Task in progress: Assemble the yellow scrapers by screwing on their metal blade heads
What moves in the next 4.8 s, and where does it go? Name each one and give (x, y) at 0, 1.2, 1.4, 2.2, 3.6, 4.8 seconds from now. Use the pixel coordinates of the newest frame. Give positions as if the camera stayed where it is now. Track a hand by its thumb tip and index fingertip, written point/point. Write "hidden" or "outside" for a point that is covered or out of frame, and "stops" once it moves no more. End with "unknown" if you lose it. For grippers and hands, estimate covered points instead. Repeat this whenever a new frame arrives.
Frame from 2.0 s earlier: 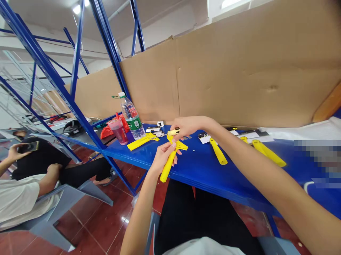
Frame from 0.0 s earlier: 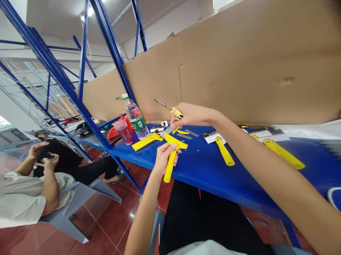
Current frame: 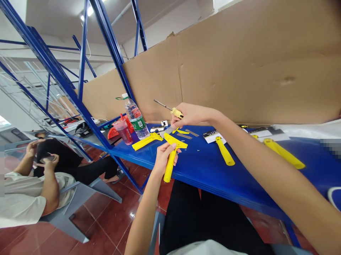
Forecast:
yellow and black screwdriver: (174, 110) (171, 123) stops
metal scraper blade: (168, 130) (177, 137) (178, 138) (177, 137) (179, 139) (180, 140)
right hand: (174, 129)/(179, 124) (176, 143)/(179, 136) stops

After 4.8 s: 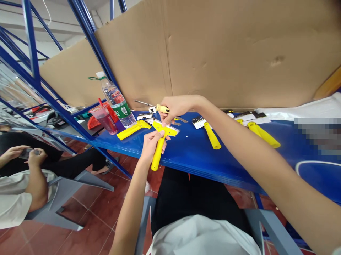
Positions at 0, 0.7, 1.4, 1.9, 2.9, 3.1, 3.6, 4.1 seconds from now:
yellow scraper handle: (160, 145) (160, 146) (160, 145) (164, 143) (174, 146) (172, 146) (171, 144) (174, 145)
yellow and black screwdriver: (159, 108) (159, 107) (156, 107) (175, 110) (173, 125) (173, 123) (178, 100) (177, 107)
metal scraper blade: (167, 126) (166, 126) (166, 125) (165, 121) (176, 126) (172, 128) (170, 127) (173, 124)
left hand: (166, 130)/(168, 138) (165, 130)/(167, 139) (165, 130)/(168, 138) (165, 128)/(171, 135) (176, 132)/(180, 139) (172, 132)/(177, 140) (170, 131)/(174, 138) (175, 129)/(178, 137)
right hand: (164, 129)/(167, 120) (161, 130)/(166, 120) (162, 131)/(164, 119) (176, 129)/(181, 121) (184, 136)/(182, 132) (183, 133)/(183, 129) (178, 109)/(179, 107) (178, 116)/(179, 115)

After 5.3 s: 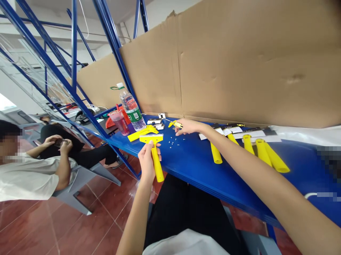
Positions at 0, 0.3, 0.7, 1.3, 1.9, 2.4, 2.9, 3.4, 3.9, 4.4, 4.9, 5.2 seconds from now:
yellow and black screwdriver: (176, 125) (177, 126) (179, 127) (180, 128) (179, 128) (178, 128) (180, 129) (177, 117) (163, 127) (165, 127) (170, 132) (171, 133)
metal scraper blade: (151, 135) (153, 136) (159, 134) (160, 134) (159, 135) (159, 135) (160, 135) (162, 136) (169, 142) (169, 142) (171, 145) (171, 145)
left hand: (154, 141)/(158, 146) (155, 140)/(160, 145) (159, 139)/(164, 145) (160, 139)/(165, 146) (160, 139)/(164, 146) (160, 139)/(164, 146) (160, 139)/(164, 146) (162, 140)/(166, 148) (165, 142)/(168, 151) (166, 144)/(168, 152) (168, 145)/(171, 153) (169, 145)/(170, 153)
right hand: (177, 136)/(177, 132) (177, 136)/(176, 133) (178, 137)/(179, 134) (177, 137)/(179, 134) (177, 137)/(179, 134) (177, 138)/(178, 135) (179, 138)/(180, 136) (172, 131)/(178, 128) (164, 140)/(164, 137) (161, 141)/(164, 136) (161, 144)/(170, 136) (160, 143)/(171, 139)

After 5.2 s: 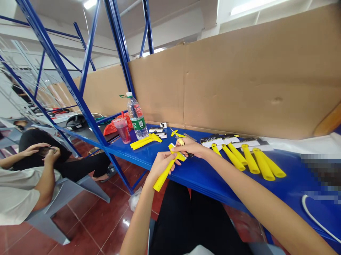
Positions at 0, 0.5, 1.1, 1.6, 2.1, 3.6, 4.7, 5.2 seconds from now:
yellow scraper handle: (168, 169) (167, 168) (167, 166) (166, 159) (174, 156) (175, 167) (177, 171) (180, 172)
yellow and black screwdriver: (180, 141) (181, 142) (180, 143) (183, 141) (188, 136) (185, 144) stops
left hand: (179, 153)/(179, 161) (179, 153)/(180, 158) (179, 152)/(181, 157) (174, 147)/(179, 147) (167, 145)/(167, 146) (170, 150)/(175, 145) (170, 155)/(174, 152) (170, 157)/(175, 152)
right hand: (170, 150)/(180, 147) (170, 151)/(181, 149) (172, 150)/(179, 148) (174, 147)/(179, 147) (177, 143)/(182, 142) (176, 151)/(180, 149) stops

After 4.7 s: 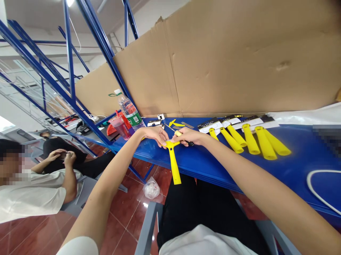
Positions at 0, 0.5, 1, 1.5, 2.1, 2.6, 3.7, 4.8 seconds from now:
yellow scraper handle: (173, 161) (175, 161) (172, 148) (172, 140) (167, 150) (166, 153) (167, 153) (170, 140)
yellow and black screwdriver: (177, 133) (177, 133) (182, 126) (186, 121) (180, 127) (188, 129) (181, 133) (183, 133)
left hand: (164, 146)/(169, 143) (164, 148)/(169, 142) (168, 132)/(170, 128) (169, 126)/(170, 127) (170, 135)/(173, 137) (169, 138)/(171, 143) (172, 139)/(174, 142) (173, 146)/(177, 138)
right hand: (170, 143)/(176, 140) (170, 142)/(176, 140) (172, 132)/(176, 131) (174, 126)/(180, 125) (170, 132)/(173, 132) (185, 135)/(184, 133) (172, 140)/(176, 139) (172, 142)/(179, 138)

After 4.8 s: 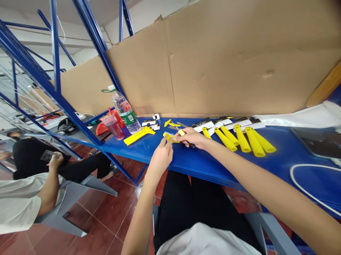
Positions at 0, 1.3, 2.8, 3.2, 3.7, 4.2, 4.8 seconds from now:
yellow scraper handle: (168, 139) (168, 136) (162, 150) (163, 148) (170, 152) stops
yellow and black screwdriver: (181, 132) (182, 127) (185, 131) (191, 118) (180, 129) stops
metal scraper blade: (170, 135) (171, 130) (165, 126) (164, 126) hidden hidden hidden
left hand: (171, 146)/(175, 137) (168, 145)/(175, 137) (163, 143)/(159, 134) (164, 139)/(158, 134) (174, 140)/(168, 134) (175, 141)/(170, 134) (176, 141)/(172, 134)
right hand: (170, 141)/(176, 137) (171, 133)/(175, 132) (182, 135)/(183, 135) (183, 121)/(184, 122) (169, 131)/(173, 132) stops

